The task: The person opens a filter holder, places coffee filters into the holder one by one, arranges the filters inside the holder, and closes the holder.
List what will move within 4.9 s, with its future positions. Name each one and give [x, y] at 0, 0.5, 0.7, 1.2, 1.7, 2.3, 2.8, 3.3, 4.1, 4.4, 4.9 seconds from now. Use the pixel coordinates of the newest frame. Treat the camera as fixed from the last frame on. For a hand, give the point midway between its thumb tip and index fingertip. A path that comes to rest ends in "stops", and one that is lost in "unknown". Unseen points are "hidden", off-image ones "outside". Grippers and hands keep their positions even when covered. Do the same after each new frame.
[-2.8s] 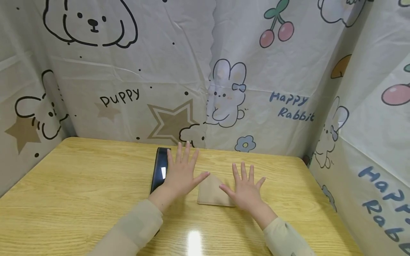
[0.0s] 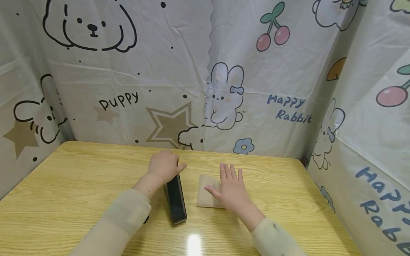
black filter holder with translucent lid: [174, 196] [183, 198] [187, 197] [190, 197] [186, 198] [184, 198] stops
left hand: [178, 166] [183, 169] [185, 172] [187, 175] [188, 180] [177, 183] [176, 184] [179, 179] [177, 178] [174, 183] [171, 185]
right hand: [209, 173] [199, 177] [198, 178] [188, 189] [188, 193] [189, 193] [189, 193] [183, 188] [189, 186] [190, 183] [187, 178]

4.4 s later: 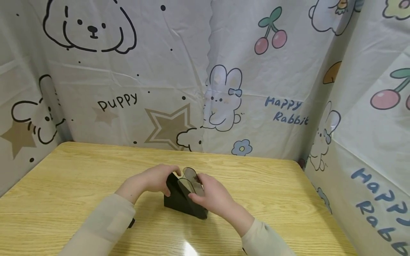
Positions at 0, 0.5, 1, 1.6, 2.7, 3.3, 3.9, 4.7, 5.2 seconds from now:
brown paper coffee filter: [209, 182] [209, 182] [209, 182] [209, 182] [209, 182] [209, 182] [209, 182] [213, 188] [217, 184]
left hand: [173, 184] [170, 186] [164, 186] [161, 186] stops
right hand: [188, 184] [186, 178] [192, 176] [198, 174] [213, 176] [219, 183] [222, 189] [220, 189] [227, 184]

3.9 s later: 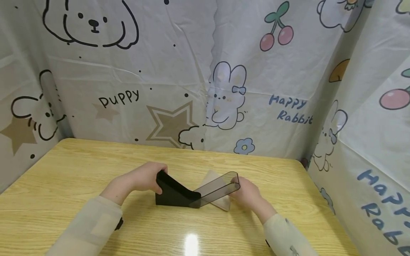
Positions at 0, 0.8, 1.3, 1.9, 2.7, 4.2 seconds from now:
brown paper coffee filter: [217, 192] [220, 191] [224, 186] [227, 181] [235, 158] [200, 162]
right hand: [224, 188] [223, 189] [229, 183] [231, 173] [238, 154] [204, 156]

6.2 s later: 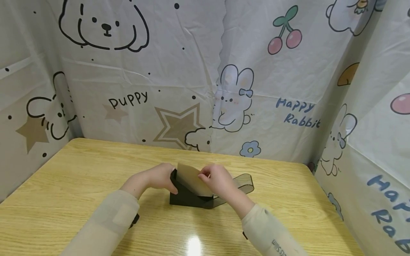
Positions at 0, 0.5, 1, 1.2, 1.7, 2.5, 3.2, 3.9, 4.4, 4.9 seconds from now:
brown paper coffee filter: [230, 193] [230, 193] [230, 193] [230, 193] [230, 193] [230, 193] [230, 193] [230, 188] [232, 185] [236, 177]
right hand: [194, 176] [193, 178] [193, 180] [193, 181] [192, 183] [198, 177] [243, 163] [233, 184] [236, 182] [241, 173]

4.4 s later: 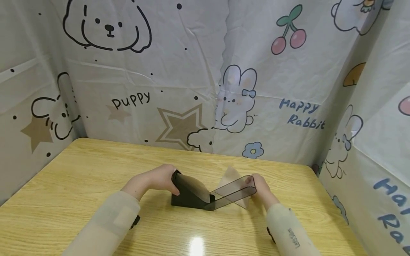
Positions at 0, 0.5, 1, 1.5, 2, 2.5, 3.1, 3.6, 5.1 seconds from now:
brown paper coffee filter: [234, 187] [238, 179] [246, 161] [238, 157] [231, 156] [226, 159] [215, 167] [208, 172] [199, 185]
right hand: [238, 184] [243, 174] [250, 161] [245, 155] [238, 154] [233, 157] [222, 164] [215, 169] [201, 185]

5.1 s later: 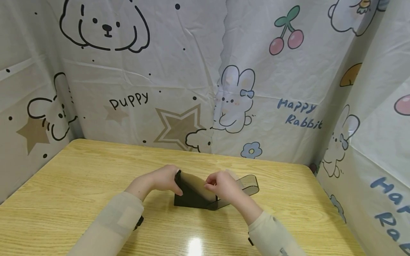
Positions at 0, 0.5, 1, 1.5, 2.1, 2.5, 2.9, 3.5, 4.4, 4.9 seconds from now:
brown paper coffee filter: [233, 191] [233, 191] [233, 191] [233, 191] [232, 188] [231, 187] [236, 183] [244, 170] [239, 156] [232, 156]
right hand: [200, 185] [198, 188] [211, 172] [247, 159] [236, 187] [237, 187] [239, 179] [248, 171] [246, 157] [240, 156]

